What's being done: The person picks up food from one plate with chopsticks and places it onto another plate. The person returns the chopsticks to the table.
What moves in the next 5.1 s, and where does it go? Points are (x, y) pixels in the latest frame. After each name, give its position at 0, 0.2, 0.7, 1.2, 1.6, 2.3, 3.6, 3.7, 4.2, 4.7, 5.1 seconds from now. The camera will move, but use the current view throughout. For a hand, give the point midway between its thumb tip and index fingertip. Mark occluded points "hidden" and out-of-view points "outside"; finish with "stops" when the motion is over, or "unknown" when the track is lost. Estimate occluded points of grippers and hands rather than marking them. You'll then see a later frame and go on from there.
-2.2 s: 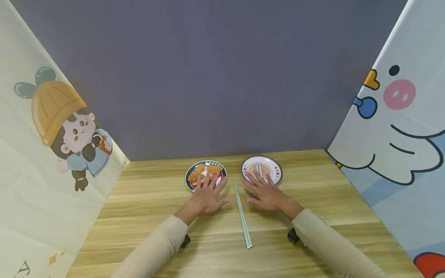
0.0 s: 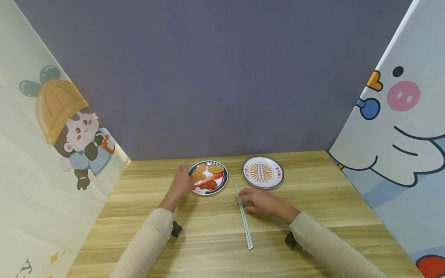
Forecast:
pale green chopsticks: (243, 216) (243, 216) (243, 216) (243, 216) (243, 215) (244, 215) (235, 190) (241, 187) (245, 180) stops
left hand: (189, 173) (188, 175) (187, 180) stops
right hand: (243, 206) (244, 209) (244, 218) (244, 221) (244, 221) (244, 221) (238, 194) (240, 192) (243, 185) stops

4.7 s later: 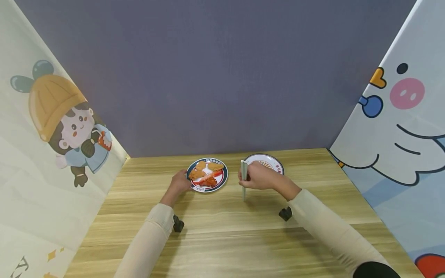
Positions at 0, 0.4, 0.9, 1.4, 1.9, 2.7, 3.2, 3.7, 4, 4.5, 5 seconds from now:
pale green chopsticks: (244, 179) (244, 178) (244, 178) (244, 179) (245, 179) (244, 173) (247, 166) (246, 166) (242, 167) stops
right hand: (243, 184) (244, 183) (244, 182) (243, 184) (244, 185) (237, 179) (239, 167) (239, 162) (236, 161) stops

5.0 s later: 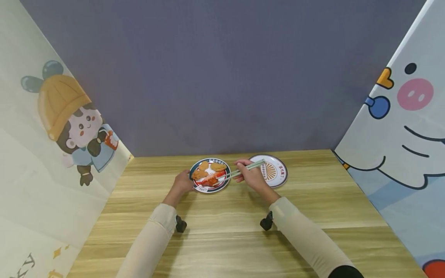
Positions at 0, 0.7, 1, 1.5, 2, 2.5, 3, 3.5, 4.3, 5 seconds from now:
pale green chopsticks: (242, 170) (243, 170) (244, 170) (247, 169) (248, 168) (247, 170) (245, 170) (246, 169) (252, 168) (261, 169)
reddish-brown chicken wing: (211, 182) (211, 182) (211, 182) (211, 182) (215, 179) (214, 182) (213, 182) (213, 179) (219, 176) (225, 175)
right hand: (238, 164) (240, 163) (241, 163) (244, 162) (247, 161) (244, 163) (242, 164) (245, 162) (253, 160) (263, 160)

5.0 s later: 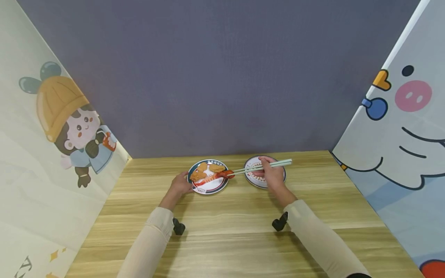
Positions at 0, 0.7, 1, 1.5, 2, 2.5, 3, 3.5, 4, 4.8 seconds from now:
pale green chopsticks: (261, 168) (274, 167) (278, 167) (284, 169) (288, 170) (287, 169) (280, 167) (273, 168) (264, 168) (255, 168)
reddish-brown chicken wing: (226, 174) (238, 171) (243, 170) (249, 171) (252, 172) stops
right hand: (263, 158) (277, 158) (282, 158) (288, 161) (292, 162) (290, 161) (281, 163) (275, 163) (266, 165) (255, 164)

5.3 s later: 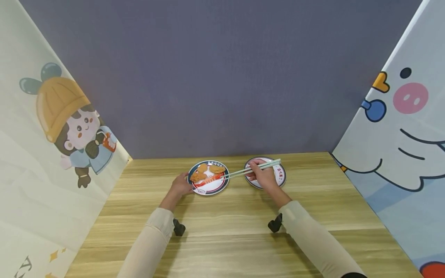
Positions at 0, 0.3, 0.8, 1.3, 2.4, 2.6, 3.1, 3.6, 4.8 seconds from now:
pale green chopsticks: (252, 169) (251, 170) (245, 171) (240, 170) (234, 167) (234, 167) (234, 168) (231, 166) (239, 167)
right hand: (252, 164) (250, 163) (245, 164) (240, 162) (233, 162) (233, 162) (231, 163) (228, 164) (236, 162)

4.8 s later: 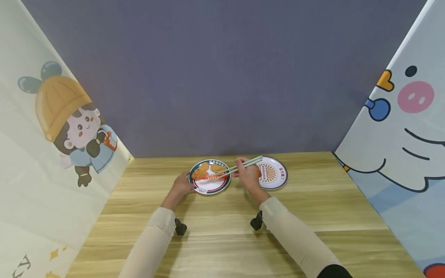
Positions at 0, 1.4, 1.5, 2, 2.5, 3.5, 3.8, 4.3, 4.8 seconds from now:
red and white crab leg: (210, 178) (211, 177) (211, 177) (211, 177) (211, 176) (212, 175) (217, 171) stops

